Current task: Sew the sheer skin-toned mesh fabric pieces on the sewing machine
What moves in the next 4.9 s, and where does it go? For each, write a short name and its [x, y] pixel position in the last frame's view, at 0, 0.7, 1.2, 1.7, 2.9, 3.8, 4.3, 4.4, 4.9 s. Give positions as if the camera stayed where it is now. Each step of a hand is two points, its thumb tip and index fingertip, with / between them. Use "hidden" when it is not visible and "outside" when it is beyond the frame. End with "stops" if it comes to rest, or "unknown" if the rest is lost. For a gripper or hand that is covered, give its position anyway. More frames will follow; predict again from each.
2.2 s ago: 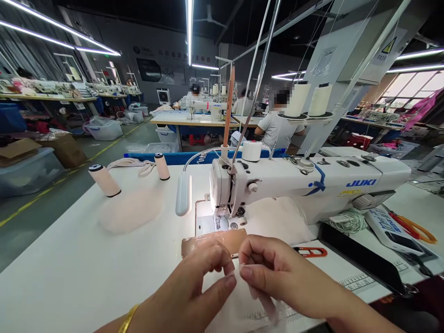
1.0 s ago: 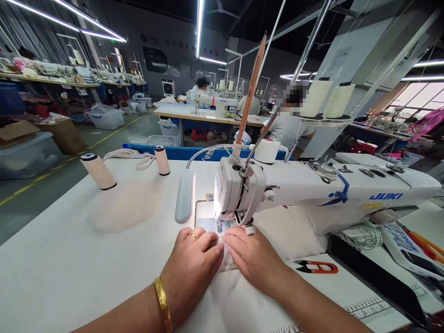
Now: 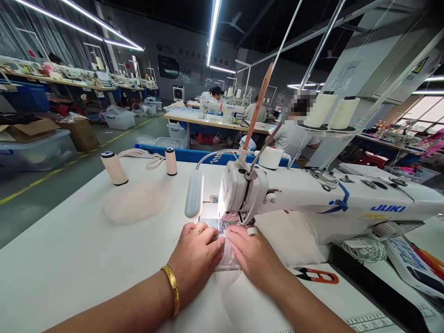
sheer skin-toned mesh piece: [229, 277] [223, 267] [226, 260] [226, 248] [224, 251] [221, 244] [217, 233] [217, 231] [220, 237]
left hand: [219, 244]/[224, 247] [213, 248]/[223, 259] [214, 241]/[222, 250] [216, 238]/[219, 249] [216, 241]/[222, 251] [215, 233]/[219, 235] [217, 249]/[210, 256] [218, 254]/[217, 260] [217, 250]/[217, 261]
right hand: [237, 243]/[225, 242] [228, 266]/[231, 269] [235, 252]/[231, 262] [237, 237]/[233, 251] [227, 263]/[226, 255] [230, 248]/[226, 244] [233, 252]/[222, 242] [232, 255]/[219, 244] [238, 257]/[224, 257]

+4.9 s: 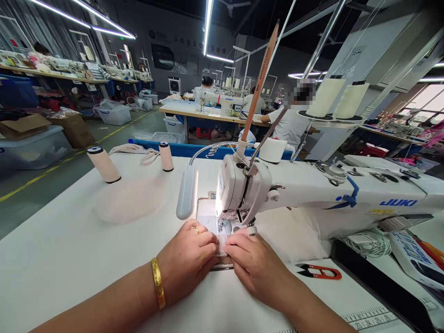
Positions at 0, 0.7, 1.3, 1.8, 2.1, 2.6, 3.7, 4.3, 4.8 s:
sheer skin-toned mesh piece: [219, 236] [212, 235] [206, 230] [165, 294] hidden hidden [102, 202] [126, 203] [126, 203]
sheer skin-toned mesh piece: hidden hidden hidden hidden hidden hidden hidden [272, 239] [277, 258]
left hand: [214, 250]/[215, 261] [209, 248]/[221, 255] [211, 232]/[215, 239] [189, 257]/[195, 263] outside [50, 252]/[67, 261] [116, 195]/[121, 180] unknown
right hand: [238, 256]/[223, 257] [237, 249]/[226, 255] [232, 243]/[221, 235] [216, 277]/[202, 246] outside/[159, 321] [101, 286]/[139, 268] [159, 185]/[159, 180] [260, 251]/[256, 243] [275, 254]/[269, 255]

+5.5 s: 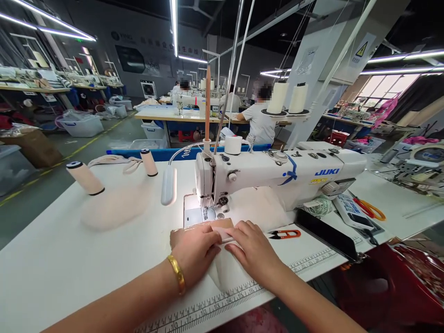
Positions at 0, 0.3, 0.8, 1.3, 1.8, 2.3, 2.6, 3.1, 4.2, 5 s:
sheer skin-toned mesh piece: [225, 257] [204, 264] [212, 266] [208, 263] [208, 262] [208, 263] [208, 263] [209, 263] stops
left hand: [215, 245]/[220, 247] [179, 258]/[173, 266] [207, 236]/[197, 241] [208, 231]/[200, 241] [207, 229]/[202, 239] [206, 227]/[203, 236] [206, 226]/[206, 233] [207, 225]/[205, 231] [211, 229]/[208, 230] [211, 230]/[204, 237]
right hand: [230, 245]/[225, 237] [236, 246]/[223, 240] [232, 252]/[219, 240] [207, 235]/[211, 236] [211, 232]/[212, 234] [210, 234]/[212, 234] [209, 233]/[211, 233] [207, 232]/[209, 233] [211, 228]/[211, 234] [211, 228]/[211, 234]

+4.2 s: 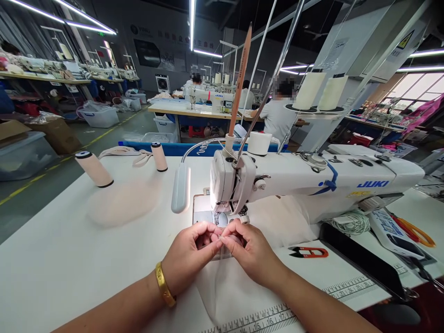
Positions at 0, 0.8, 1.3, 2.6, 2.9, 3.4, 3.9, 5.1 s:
sheer skin-toned mesh piece: [223, 282] [224, 283] [224, 281] [228, 269] [227, 269] [220, 263] [224, 235] [220, 246]
left hand: [225, 239]/[221, 239] [226, 240]/[216, 247] [216, 237]/[211, 246] [214, 235]/[220, 238] [213, 235]/[220, 236] [209, 261]/[208, 260] [209, 235]/[215, 233] [214, 238]/[219, 243]
right hand: [225, 237]/[225, 244] [225, 237]/[225, 244] [226, 234]/[226, 242] [233, 230]/[219, 230] [233, 231]/[219, 229] [226, 265]/[226, 257] [232, 224]/[227, 235] [222, 255]/[231, 257]

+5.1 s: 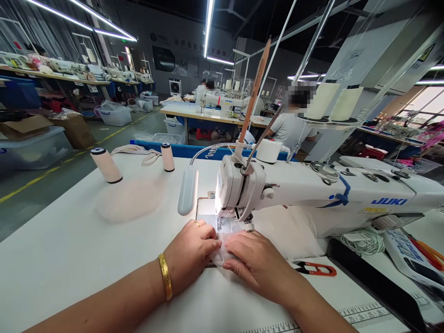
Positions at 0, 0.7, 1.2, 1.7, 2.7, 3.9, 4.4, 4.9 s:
sheer skin-toned mesh piece: [222, 252] [222, 241] [222, 243] [219, 239] [218, 236] [215, 247] [220, 250] [219, 243]
left hand: [216, 243]/[221, 249] [212, 230]/[220, 238] [211, 245]/[218, 255] [210, 241]/[218, 250] [209, 233]/[216, 242] [207, 243]/[206, 252] [214, 249]/[218, 258] [210, 235]/[216, 242]
right hand: [223, 262]/[233, 264] [228, 237]/[225, 239] [227, 262]/[231, 265] [229, 254]/[228, 259] [231, 243]/[225, 248] [232, 253]/[224, 258] [235, 254]/[227, 260] [241, 245]/[227, 244]

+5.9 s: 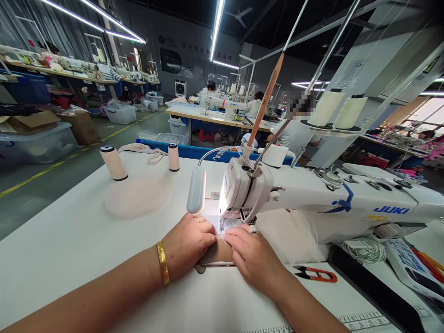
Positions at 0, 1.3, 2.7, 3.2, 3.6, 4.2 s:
sheer skin-toned mesh piece: [216, 229] [192, 270] [218, 283] [216, 284] [218, 285] outside
left hand: [209, 235]/[218, 245] [186, 232]/[188, 233] [215, 237]/[224, 242] [216, 237]/[220, 247] [216, 237]/[222, 245] [240, 313]/[239, 320]
right hand: [238, 246]/[221, 242] [221, 278]/[204, 279] [230, 248]/[232, 260] [228, 250]/[228, 254] [231, 250]/[226, 247] [248, 317]/[256, 315]

